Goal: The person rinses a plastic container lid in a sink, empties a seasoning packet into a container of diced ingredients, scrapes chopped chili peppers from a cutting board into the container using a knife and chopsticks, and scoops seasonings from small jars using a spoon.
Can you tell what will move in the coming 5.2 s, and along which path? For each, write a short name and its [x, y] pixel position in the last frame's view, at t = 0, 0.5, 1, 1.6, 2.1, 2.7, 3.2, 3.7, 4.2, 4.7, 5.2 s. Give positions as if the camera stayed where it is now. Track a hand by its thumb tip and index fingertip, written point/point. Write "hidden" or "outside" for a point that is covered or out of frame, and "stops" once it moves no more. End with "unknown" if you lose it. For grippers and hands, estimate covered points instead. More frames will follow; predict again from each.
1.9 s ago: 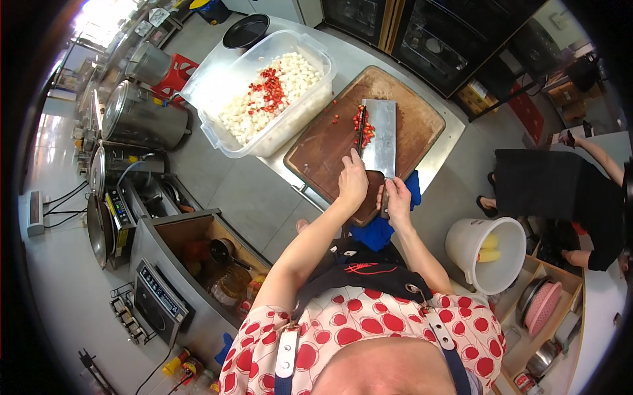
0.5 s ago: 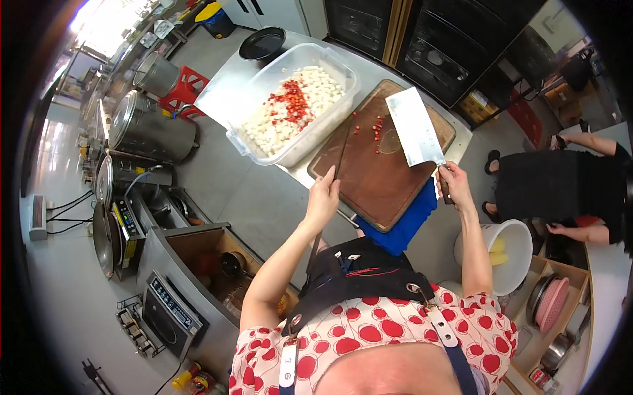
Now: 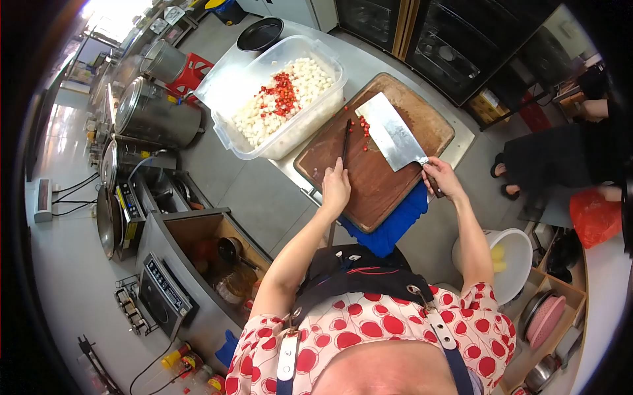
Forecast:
steel cleaver: [393, 135] [376, 149] [377, 154] [313, 68] [402, 121] [379, 132] [373, 139] [372, 141] [391, 130] [360, 87] [398, 131]
long dark chopsticks: [342, 166] [352, 164] [357, 165] [255, 136] [316, 174] [333, 161] [331, 159] [329, 159] [329, 151] [253, 156] [258, 143]
chopped red chili peppers: [363, 129] [355, 128] [365, 129] [283, 95] stops
left hand: [345, 172]/[340, 159] [356, 172]/[349, 160] [360, 177]/[352, 163] [257, 119]/[254, 112] [318, 181]/[315, 166] [335, 163]/[330, 152] [332, 163]/[327, 151] [329, 166]/[325, 152] [329, 165]/[323, 146] [255, 148]/[250, 137] [269, 146]/[252, 148]
right hand: [425, 165]/[421, 164] [391, 186]/[390, 187] [390, 194]/[387, 195] [318, 107]/[322, 95] [425, 163]/[424, 164] [406, 162]/[404, 162] [402, 169]/[400, 169] [400, 173]/[397, 173] [430, 178]/[426, 178] [388, 135]/[387, 123] [400, 168]/[400, 171]

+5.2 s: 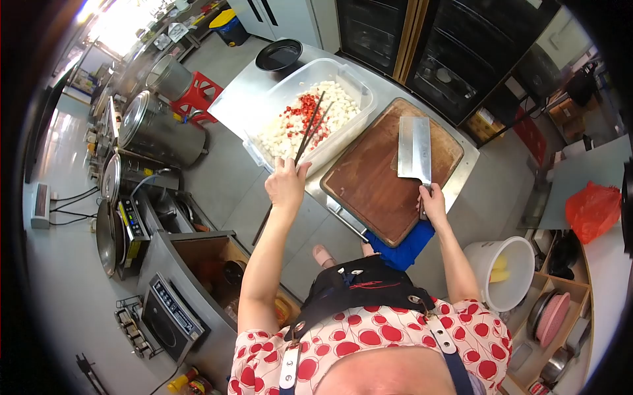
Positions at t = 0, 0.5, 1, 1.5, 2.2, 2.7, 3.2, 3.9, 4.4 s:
long dark chopsticks: [296, 161] [273, 146] [259, 159] [208, 210] [158, 299] [157, 338] [161, 323] [152, 322] [152, 322]
clear plastic container of diced ingredients: [311, 118] [288, 113] [285, 110] [285, 110] [285, 110] [285, 110] [285, 110] hidden hidden
glass jar of white seasoning: [130, 327] [130, 327] [130, 327] [130, 327] [130, 327] [130, 327] [130, 327] [130, 327] [133, 340]
left hand: [309, 164]/[291, 165] [285, 150]/[270, 153] [272, 161]/[260, 157] [220, 201]/[220, 200] [155, 293]/[161, 286] [153, 334]/[155, 335] [156, 316]/[155, 320] [140, 355]/[143, 359] [129, 341]/[133, 342]
right hand: [423, 185]/[422, 188] [382, 116]/[381, 114] [363, 120]/[360, 120] [306, 77]/[311, 70] [254, 200]/[260, 204] [221, 232]/[227, 230] [208, 239]/[209, 235] [191, 245]/[195, 242] [189, 241]/[191, 237]

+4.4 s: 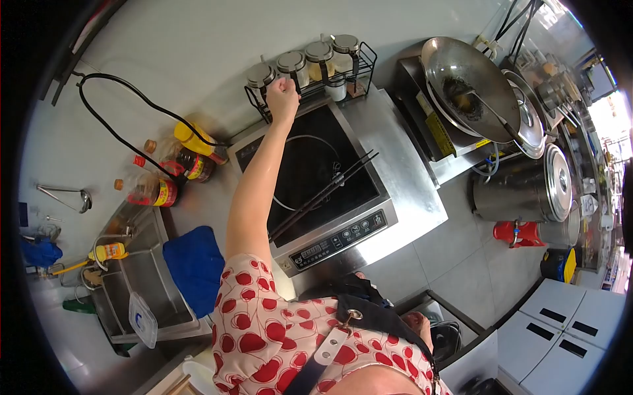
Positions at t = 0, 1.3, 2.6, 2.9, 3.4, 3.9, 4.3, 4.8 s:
glass jar of white seasoning: [293, 69] [291, 69] [333, 100] [304, 148] [290, 161] [299, 166] stops
glass jar of yellow seasoning: [319, 60] [319, 60] [319, 60] [319, 60] [322, 61] [322, 56] [367, 106] [443, 217]
small metal spoon: hidden hidden [325, 38] [325, 38] [317, 37] [313, 29] [381, 74] [487, 231]
left hand: [292, 76]/[289, 80] [284, 71]/[291, 77] [308, 119]/[313, 131] [281, 170]/[287, 181] [274, 181]/[281, 187] [284, 183]/[290, 188] [345, 180]/[343, 167] [444, 242]/[444, 247]
right hand: [409, 318]/[411, 315] [406, 312]/[407, 310] [428, 276]/[431, 268] [412, 211]/[412, 205] [322, 64]/[325, 64] [321, 60]/[319, 67] [367, 133]/[363, 134] [438, 255]/[441, 252]

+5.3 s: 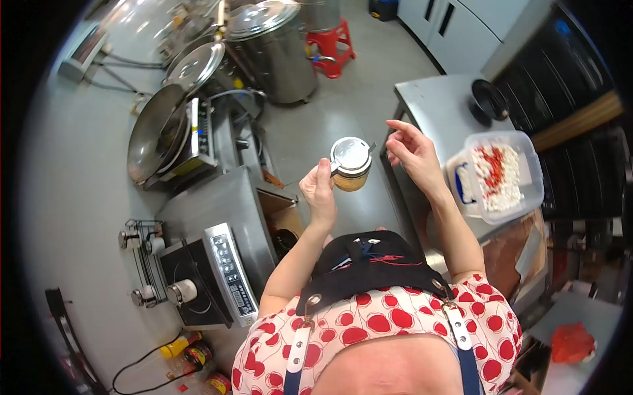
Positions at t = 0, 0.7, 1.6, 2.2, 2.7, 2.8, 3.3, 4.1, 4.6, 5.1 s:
glass jar of yellow seasoning: [350, 163] [474, 179] [466, 171] [446, 165] [442, 164] [437, 163] [385, 156] [143, 261] [133, 261] [135, 256]
small metal spoon: [372, 148] [519, 182] [517, 182] [544, 180] [540, 183] [535, 182] [506, 143] [117, 235] [139, 225] [150, 236]
left hand: [320, 163]/[328, 185] [463, 182]/[456, 191] [462, 176]/[455, 184] [440, 170]/[437, 177] [435, 166]/[431, 180] [428, 166]/[425, 181] [361, 165]/[369, 179] [129, 281]/[140, 282] [123, 272]/[135, 274] [164, 315]/[172, 313]
right hand: [390, 141]/[390, 128] [505, 191]/[506, 185] [518, 187]/[514, 183] [550, 189]/[548, 186] [547, 192]/[545, 189] [543, 192]/[541, 189] [534, 150]/[529, 144] [125, 207]/[125, 208] [150, 199]/[151, 201] [158, 207]/[159, 210]

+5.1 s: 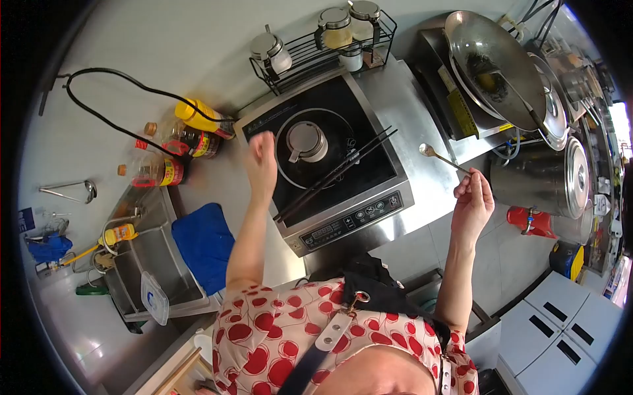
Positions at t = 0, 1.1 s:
glass jar of white seasoning: [308, 141] [461, 262]
small metal spoon: [444, 160] [485, 319]
left hand: [271, 134]/[276, 141] [447, 303]/[441, 294]
right hand: [478, 176]/[471, 169] [486, 330]/[490, 327]

